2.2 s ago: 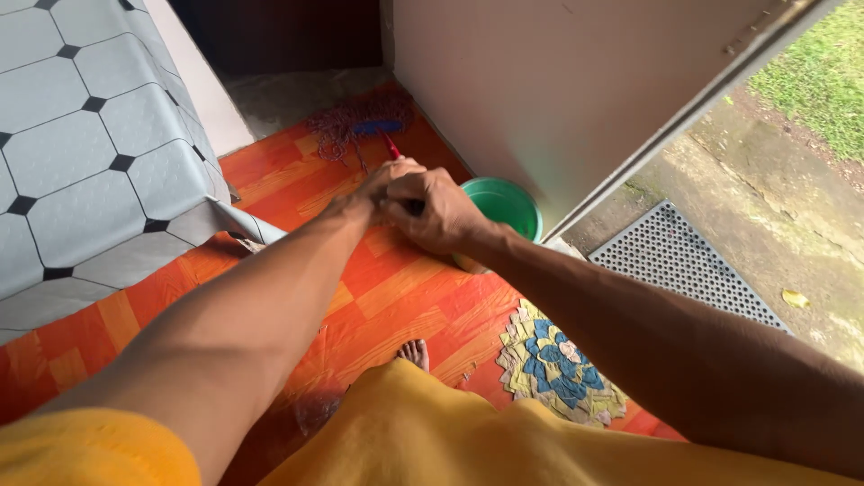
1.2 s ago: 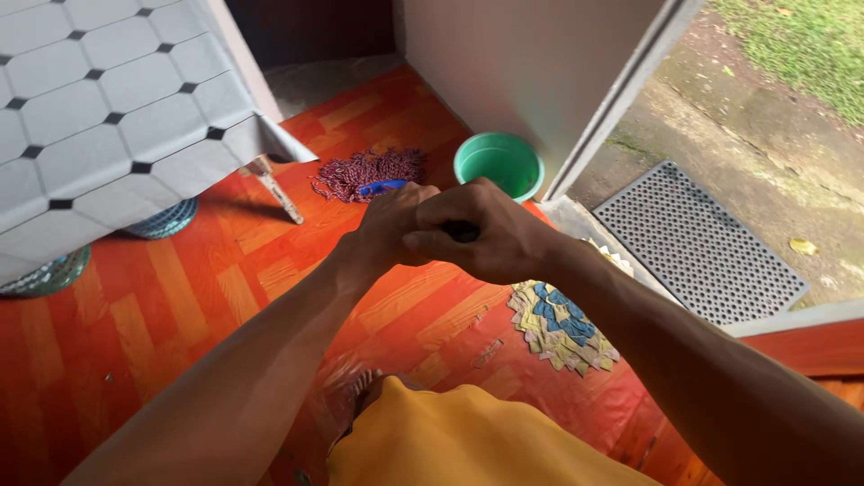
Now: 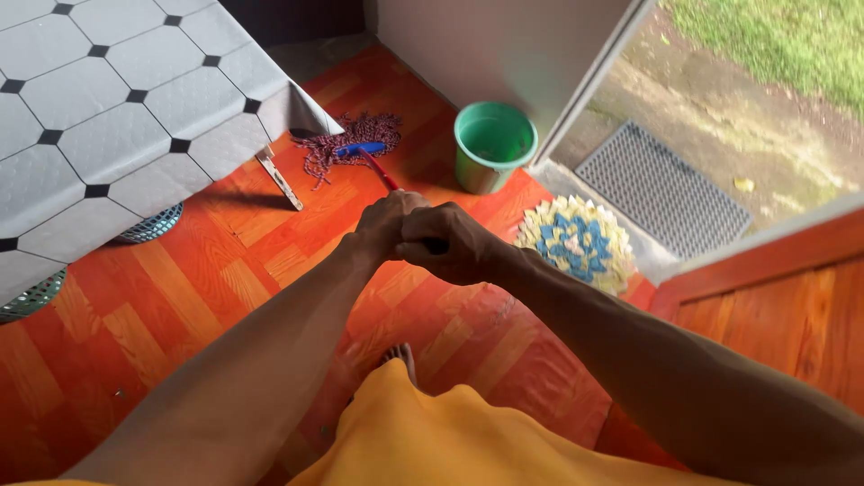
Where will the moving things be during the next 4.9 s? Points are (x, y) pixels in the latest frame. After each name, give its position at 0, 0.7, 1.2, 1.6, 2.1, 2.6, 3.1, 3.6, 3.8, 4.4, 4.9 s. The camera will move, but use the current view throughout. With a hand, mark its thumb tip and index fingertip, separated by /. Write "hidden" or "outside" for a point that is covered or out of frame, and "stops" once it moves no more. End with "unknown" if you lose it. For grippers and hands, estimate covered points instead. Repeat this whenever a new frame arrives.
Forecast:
string mop with red handle and blue clamp: (362, 150) (347, 362) (241, 325) (222, 264) (179, 418) outside outside outside outside outside outside
left hand: (425, 233)/(413, 229) (425, 414)/(419, 399) (344, 336)/(346, 324) (320, 320)/(320, 310) (279, 438)/(273, 429) outside outside outside outside outside outside
right hand: (403, 253)/(433, 248) outside (241, 434)/(265, 419) (239, 368)/(270, 364) outside outside outside outside outside outside outside

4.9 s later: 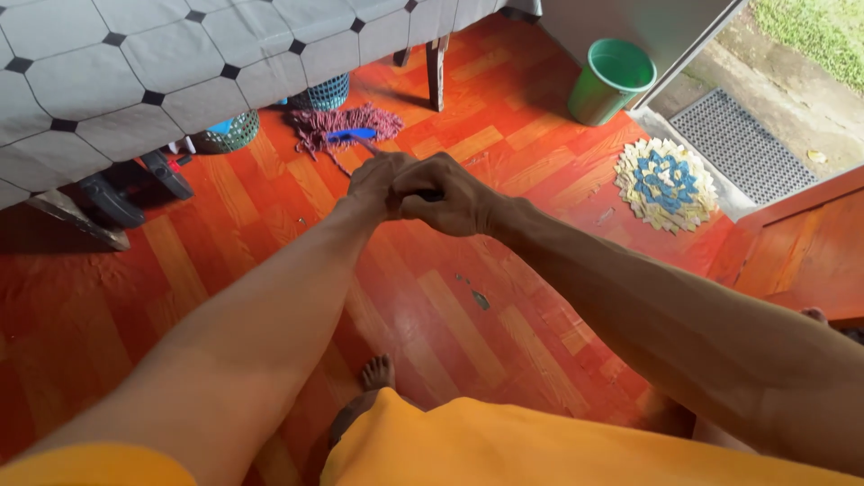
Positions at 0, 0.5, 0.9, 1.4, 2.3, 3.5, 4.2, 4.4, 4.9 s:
string mop with red handle and blue clamp: (352, 135) (332, 186) (362, 280) (324, 257) (229, 214) (155, 234) (102, 269) (112, 325) outside
left hand: (412, 198)/(403, 194) (405, 246)/(395, 240) (456, 301)/(452, 283) (421, 277)/(408, 272) (360, 233)/(352, 235) (295, 283)/(285, 284) (266, 312)/(257, 299) (274, 362)/(267, 346) (315, 469)/(297, 462)
right hand: (410, 208)/(402, 208) (399, 282)/(397, 277) (437, 342)/(465, 337) (379, 320)/(420, 322) (289, 245)/(314, 269) (212, 344)/(228, 340) (154, 410)/(190, 399) (168, 484)/(217, 473) outside

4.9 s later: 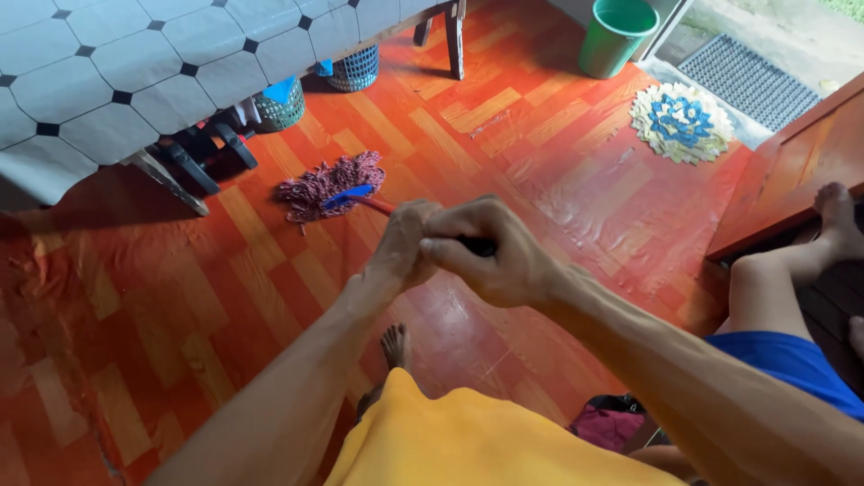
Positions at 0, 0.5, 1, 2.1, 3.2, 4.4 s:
string mop with red handle and blue clamp: (347, 196) (342, 168) (311, 101) (397, 252) (361, 97) (234, 369)
left hand: (450, 235)/(435, 234) (440, 223)/(442, 213) (376, 191)/(379, 175) (489, 246)/(475, 238) (400, 161)/(396, 164) (351, 371)/(348, 347)
right hand: (428, 248)/(459, 256) (406, 199)/(421, 216) (338, 174)/(364, 186) (467, 245)/(482, 290) (339, 151)/(358, 165) outside

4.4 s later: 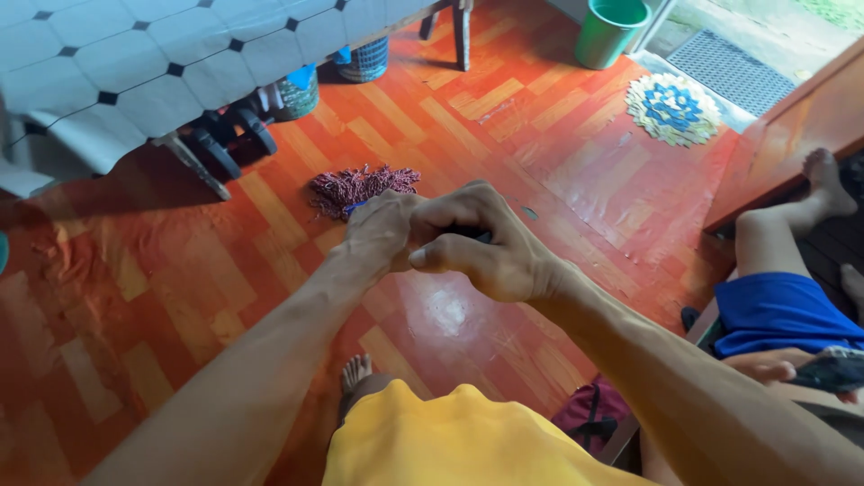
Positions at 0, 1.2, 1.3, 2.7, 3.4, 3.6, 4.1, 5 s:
string mop with red handle and blue clamp: (362, 201) (241, 106) (248, 128) (209, 176) (204, 252) (209, 279) (196, 226) (247, 294)
left hand: (435, 239)/(429, 224) (325, 181)/(320, 176) (328, 205)/(325, 198) (304, 187)/(305, 181) (313, 221)/(316, 212) (311, 249)/(325, 238) (287, 219)/(290, 208) (357, 260)/(357, 260)
right hand: (425, 256)/(440, 256) (278, 193)/(303, 185) (284, 225)/(310, 214) (274, 195)/(281, 202) (270, 224)/(297, 241) (274, 261)/(296, 271) (226, 219)/(246, 234) (298, 306)/(331, 345)

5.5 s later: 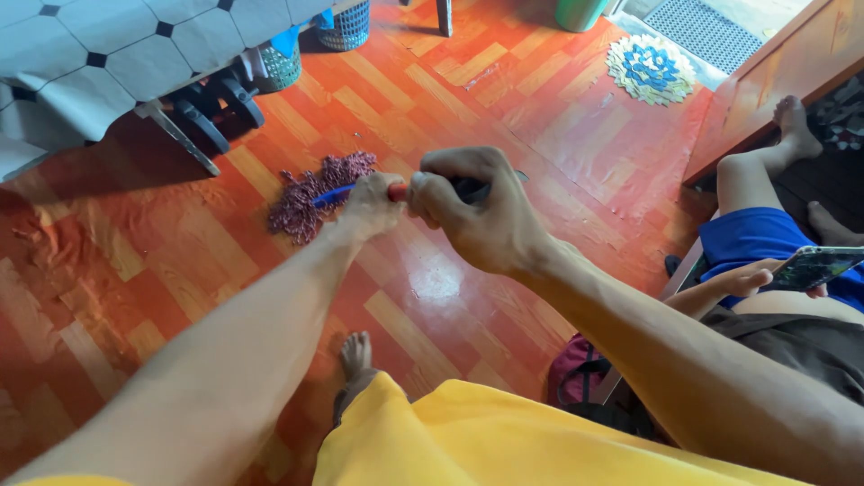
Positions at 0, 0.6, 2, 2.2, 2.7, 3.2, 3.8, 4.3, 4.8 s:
string mop with red handle and blue clamp: (332, 194) (292, 111) (406, 71) (410, 45) (420, 64) (449, 71) (439, 1) outside (515, 10)
left hand: (403, 197)/(403, 197) (363, 168)/(359, 161) (452, 129)/(447, 114) (456, 111)/(452, 89) (464, 108)/(463, 101) (496, 111)/(485, 110) (474, 63)/(467, 63) (463, 52)/(458, 49) (546, 50)/(536, 51)
right hand: (424, 176)/(432, 212) (334, 140)/(349, 159) (456, 85)/(461, 93) (463, 63)/(464, 68) (467, 64)/(481, 74) (522, 87)/(519, 90) (515, 16)/(511, 17) outside outside

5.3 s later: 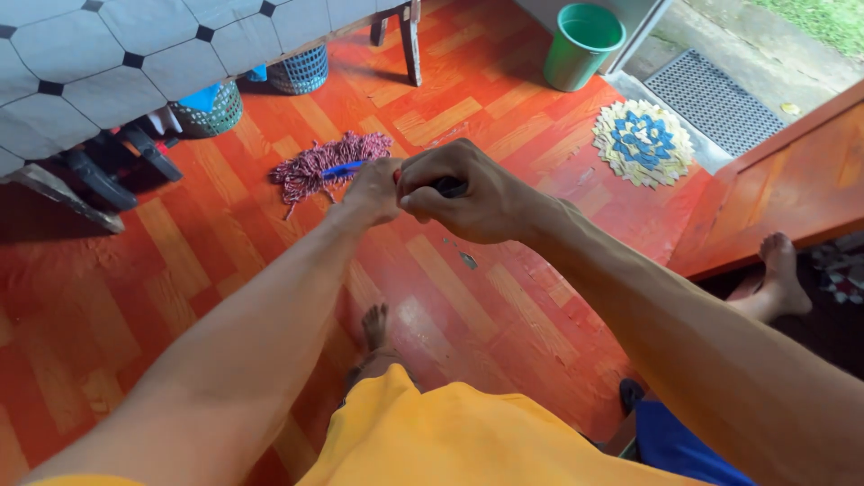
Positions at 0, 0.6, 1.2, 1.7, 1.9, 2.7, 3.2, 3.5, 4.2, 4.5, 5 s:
string mop with red handle and blue clamp: (344, 169) (328, 59) (406, 99) (487, 118) (460, 96) (413, 47) (454, 123) (391, 116) (307, 100) (404, 132) (392, 171)
left hand: (409, 191)/(401, 185) (378, 115)/(369, 109) (465, 134)/(456, 132) (521, 142)/(506, 146) (496, 128)/(483, 130) (442, 97)/(440, 100) (487, 143)/(473, 149) (431, 148)/(416, 150) (369, 136)/(356, 139) (442, 144)/(426, 159) (419, 172)/(408, 178)
right hand: (410, 201)/(425, 211) (382, 87)/(387, 91) (509, 110)/(520, 116) (605, 119)/(605, 131) (562, 118)/(566, 116) (516, 86)/(522, 83) (618, 108)/(626, 102) (527, 117)/(536, 120) (447, 104)/(457, 105) (561, 95)/(568, 92) (541, 132)/(545, 135)

